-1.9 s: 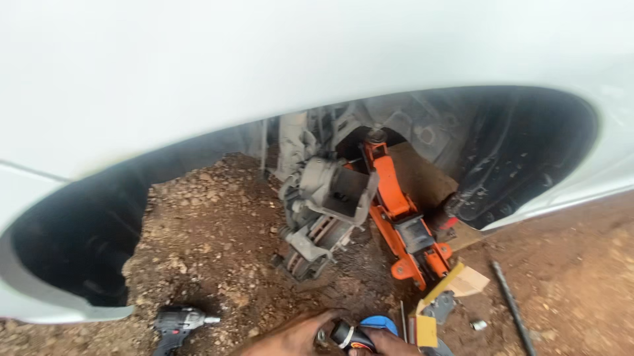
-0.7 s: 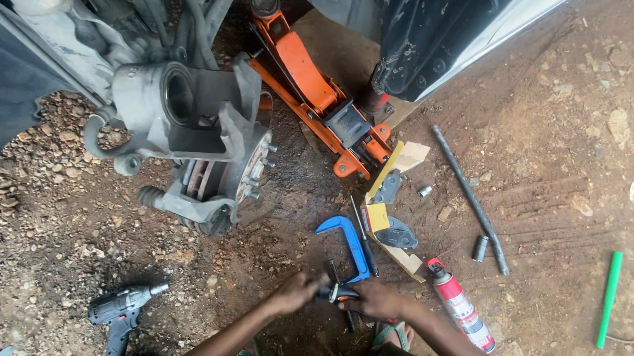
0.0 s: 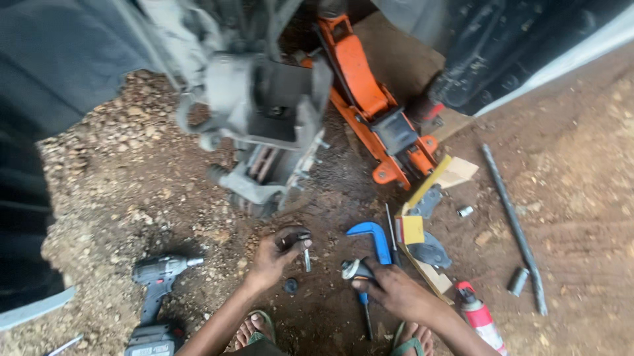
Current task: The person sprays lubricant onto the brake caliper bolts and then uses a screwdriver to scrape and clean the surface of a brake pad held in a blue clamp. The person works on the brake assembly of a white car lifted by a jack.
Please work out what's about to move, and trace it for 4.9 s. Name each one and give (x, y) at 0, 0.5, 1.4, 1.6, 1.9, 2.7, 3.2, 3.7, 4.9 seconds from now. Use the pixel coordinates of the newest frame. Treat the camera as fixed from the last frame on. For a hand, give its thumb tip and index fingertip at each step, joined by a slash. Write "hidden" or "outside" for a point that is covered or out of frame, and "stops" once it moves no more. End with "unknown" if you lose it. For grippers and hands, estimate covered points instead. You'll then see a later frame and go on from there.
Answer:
black grease tube: (365, 273) (329, 266) (314, 254) (315, 254) (316, 255) (315, 251) (312, 253) (339, 292) (329, 288)
metal caliper slide pin: (306, 257) (282, 257) (277, 251) (279, 253) (278, 255) (267, 254) (260, 255) (184, 185) (228, 151)
left hand: (304, 250)/(308, 241) (267, 275)/(264, 270) (263, 279)/(263, 269) (265, 280)/(260, 272) (263, 282)/(260, 273) (250, 280)/(244, 272) (240, 282)/(235, 273) (141, 202)/(148, 189) (203, 160)/(211, 137)
right hand: (357, 290)/(362, 266) (321, 278)/(322, 266) (304, 270)/(315, 254) (307, 271)/(315, 253) (308, 270)/(316, 249) (313, 267)/(317, 246) (308, 268)/(315, 250) (346, 301)/(343, 293) (325, 303)/(333, 292)

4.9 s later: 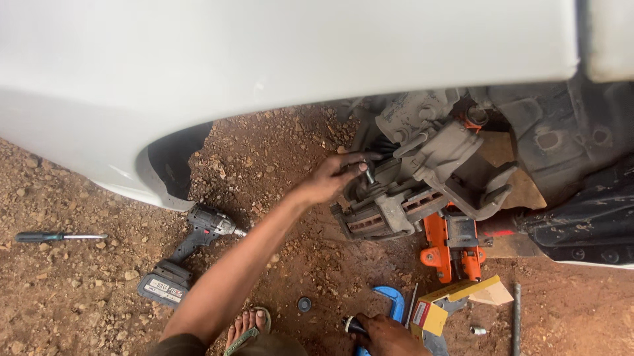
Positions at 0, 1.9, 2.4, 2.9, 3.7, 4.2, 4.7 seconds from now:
black grease tube: (360, 329) hidden hidden (359, 299) hidden hidden hidden
metal caliper slide pin: (336, 210) (333, 198) (333, 195) (332, 198) hidden hidden hidden
left hand: (365, 174)/(379, 161) (343, 200)/(324, 216) (349, 202)/(329, 214) (339, 203)/(336, 217) (346, 218)/(351, 212) (267, 318)/(259, 289) (305, 170)/(308, 172)

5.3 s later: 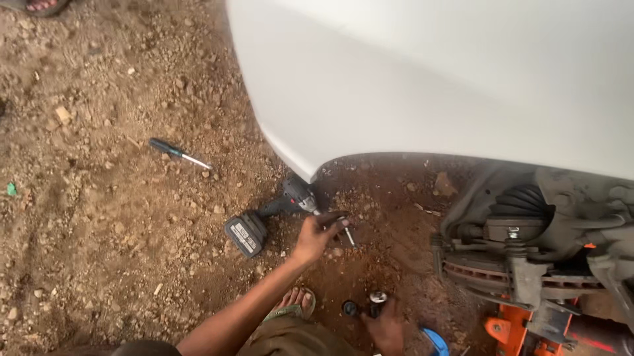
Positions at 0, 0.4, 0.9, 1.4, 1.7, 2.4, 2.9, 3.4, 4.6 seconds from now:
black grease tube: (375, 308) (393, 284) (402, 290) (411, 290) (383, 283) (383, 279) (384, 279) (383, 277) (375, 270)
metal caliper slide pin: (348, 233) (368, 226) (369, 246) (372, 251) (366, 238) (370, 248) stops
left hand: (346, 227)/(349, 221) (357, 228)/(351, 227) (358, 250)/(362, 241) (359, 257)/(367, 250) (358, 251)/(369, 240) (359, 258)/(372, 247) (361, 259)/(368, 247) (361, 254)/(364, 239) (360, 249)/(359, 251)
right hand: (361, 317)/(389, 297) (387, 275)/(393, 263) (388, 277)/(387, 275) (393, 279)/(391, 271) (371, 276)/(369, 289) (374, 283)/(381, 287) (374, 282)/(384, 282) (373, 282)/(383, 279) (369, 272)/(375, 263)

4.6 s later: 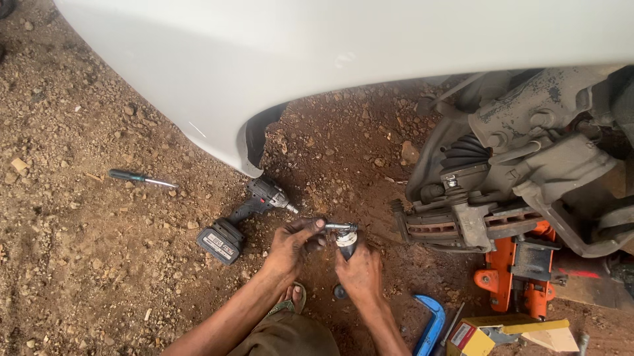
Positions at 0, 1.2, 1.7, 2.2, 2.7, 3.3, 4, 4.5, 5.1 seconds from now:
black grease tube: (348, 249) (367, 283) (368, 286) (366, 285) (351, 291) (294, 278) (318, 257) (316, 265) (368, 305)
black tube cap: (339, 292) (339, 292) (339, 292) (339, 292) (342, 292) (345, 292) (359, 260) (359, 272) (382, 313)
metal caliper slide pin: (338, 227) (388, 190) (396, 194) (396, 198) (393, 194) stops
left hand: (322, 231)/(323, 233) (380, 190)/(388, 182) (392, 198)/(402, 190) (401, 203)/(407, 199) (372, 216)/(372, 210) (300, 234)/(299, 246) (335, 275)/(341, 262) (339, 288)/(345, 274) (368, 322)/(370, 315)
right hand: (341, 252)/(347, 243) (366, 292)/(372, 280) (374, 288)/(383, 284) (371, 305)/(378, 282) (350, 292)/(353, 283) (336, 296)/(348, 284) (360, 282)/(359, 253) (360, 287)/(365, 268) (379, 305)/(386, 288)

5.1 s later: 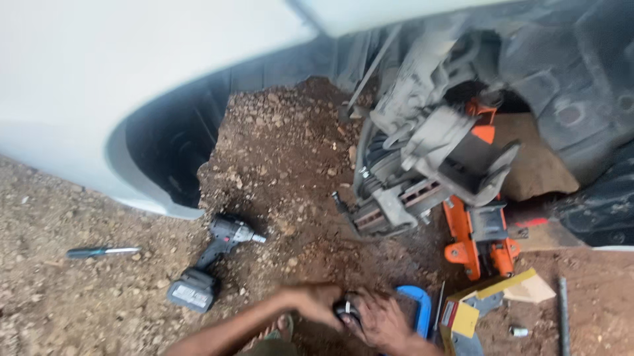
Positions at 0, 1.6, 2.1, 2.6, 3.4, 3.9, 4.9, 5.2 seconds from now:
black grease tube: (343, 311) hidden outside stops
left hand: (338, 326)/(340, 319) (342, 218)/(325, 190) (347, 211)/(349, 207) (339, 216)/(338, 182) (363, 219)/(370, 213) (361, 218)/(364, 212) (371, 226)/(379, 212) (366, 221)/(377, 214)

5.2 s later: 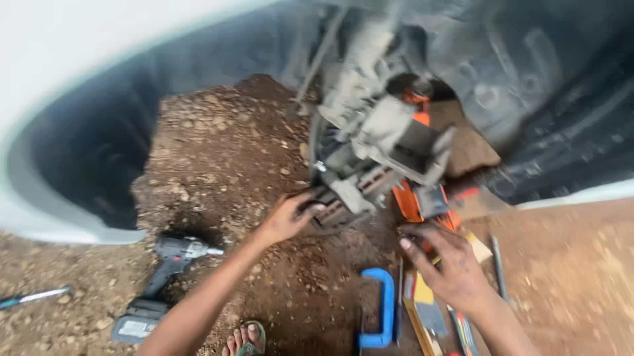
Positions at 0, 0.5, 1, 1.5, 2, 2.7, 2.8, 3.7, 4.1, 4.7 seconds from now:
worn dark brake pad: hidden hidden hidden hidden hidden (290, 250) (315, 293) (376, 297) (408, 288) (394, 277)
left hand: (320, 208)/(330, 199) (301, 210)/(306, 196) (306, 212)/(318, 201) (313, 209)/(316, 207) (309, 216)/(310, 210) (268, 253)/(282, 258) (282, 283)/(288, 262) (394, 275)/(401, 286) (416, 271)/(409, 279) (399, 263)/(390, 273)
right hand: (405, 251)/(405, 236) (441, 330)/(441, 327) (346, 249)/(334, 226) (314, 205)/(314, 199) (317, 206)/(321, 201) (303, 266)/(306, 236) (317, 274)/(304, 293) (382, 298)/(381, 292) (396, 305)/(416, 282) (380, 292)/(402, 275)

